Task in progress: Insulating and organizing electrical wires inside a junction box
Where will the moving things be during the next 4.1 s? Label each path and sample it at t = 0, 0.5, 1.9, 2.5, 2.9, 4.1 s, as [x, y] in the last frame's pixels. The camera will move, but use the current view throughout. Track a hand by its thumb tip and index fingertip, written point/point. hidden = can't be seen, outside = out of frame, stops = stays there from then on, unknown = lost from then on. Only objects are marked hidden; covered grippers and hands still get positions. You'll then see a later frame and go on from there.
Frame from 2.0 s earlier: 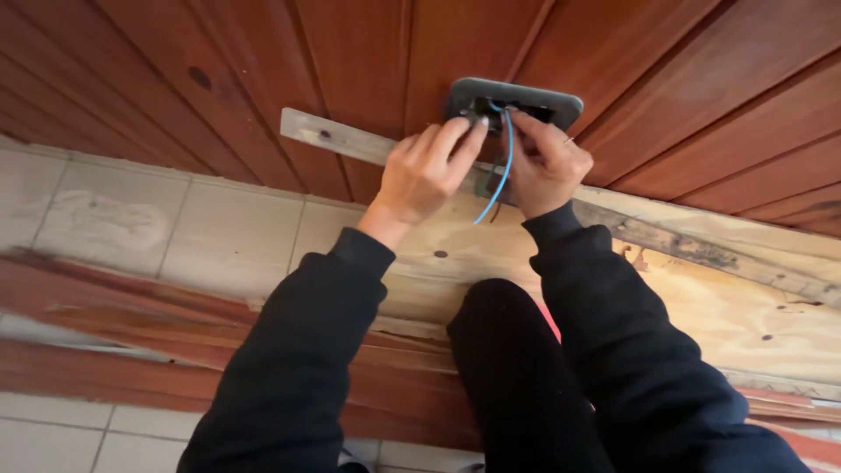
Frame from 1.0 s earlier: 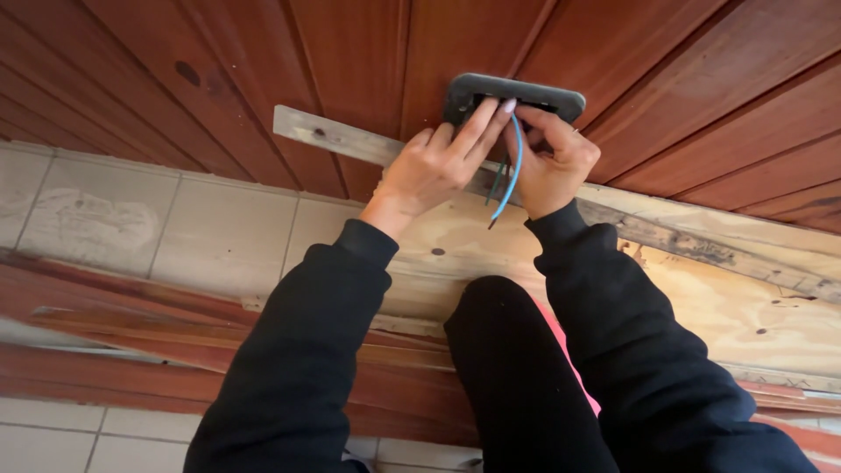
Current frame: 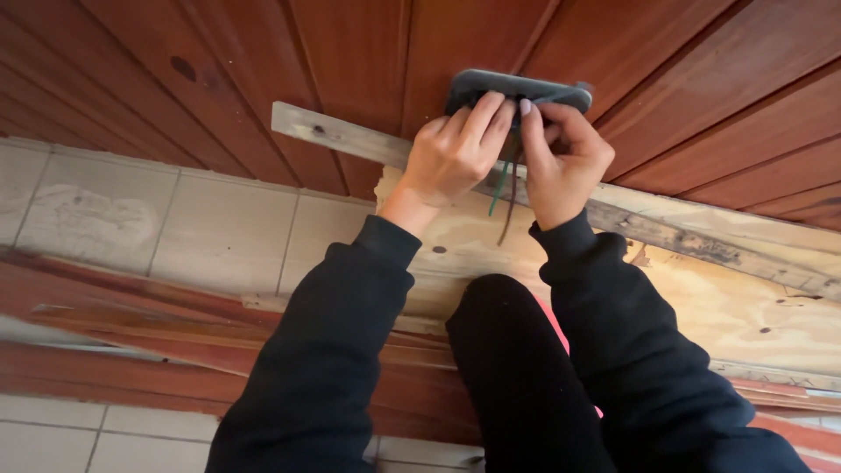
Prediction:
bundle of blue, green and brown wires: [511, 160] [512, 156] [502, 144] [507, 138] [506, 137] [500, 151]
left hand: [500, 113]/[506, 98] [500, 110]/[502, 98] [493, 106]/[482, 102] [501, 100]/[494, 98] [495, 105]/[486, 97] [485, 106]/[482, 97]
right hand: [529, 108]/[529, 108] [527, 107]/[529, 107] [518, 111]/[518, 110] [514, 113]/[511, 112] [512, 106]/[510, 109] [513, 129]/[493, 110]

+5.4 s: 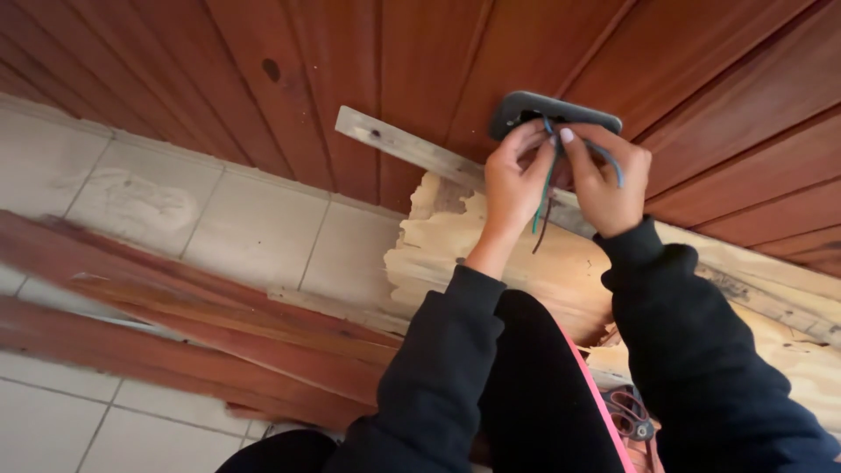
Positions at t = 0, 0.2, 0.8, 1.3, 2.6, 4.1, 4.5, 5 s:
bundle of blue, green and brown wires: [552, 168] [564, 165] [569, 178] [561, 179] [564, 173] [601, 168] [594, 166] [581, 170]
left hand: [559, 143]/[550, 122] [564, 149]/[558, 126] [568, 146]/[566, 139] [559, 147]/[557, 141] [541, 151]/[557, 151] [540, 129]/[551, 129] [545, 125]/[560, 123] [556, 127]/[558, 121]
right hand: [566, 133]/[560, 135] [584, 134]/[579, 131] [585, 156]/[574, 142] [577, 166]/[570, 138] [561, 155]/[560, 133] [581, 140]/[578, 132] [576, 146]/[575, 132] [574, 143]/[573, 130]

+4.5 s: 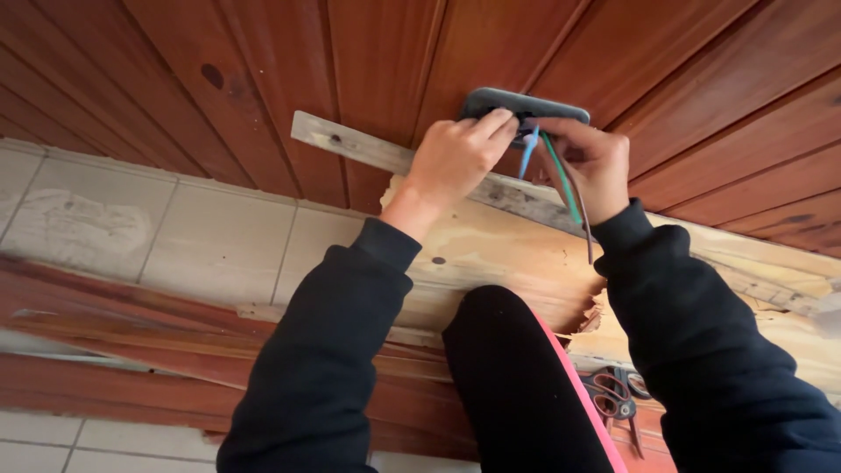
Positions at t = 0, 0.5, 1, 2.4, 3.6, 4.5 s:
bundle of blue, green and brown wires: [552, 163] [540, 167] [521, 172] [519, 164] [518, 164] [524, 169]
left hand: [499, 125]/[514, 121] [511, 125]/[512, 120] [504, 125]/[501, 123] [492, 147]/[504, 128] [499, 130]/[477, 142] [499, 134]/[470, 146]
right hand: [532, 143]/[530, 130] [530, 141]/[528, 128] [522, 141]/[522, 131] [531, 136]/[517, 118] stops

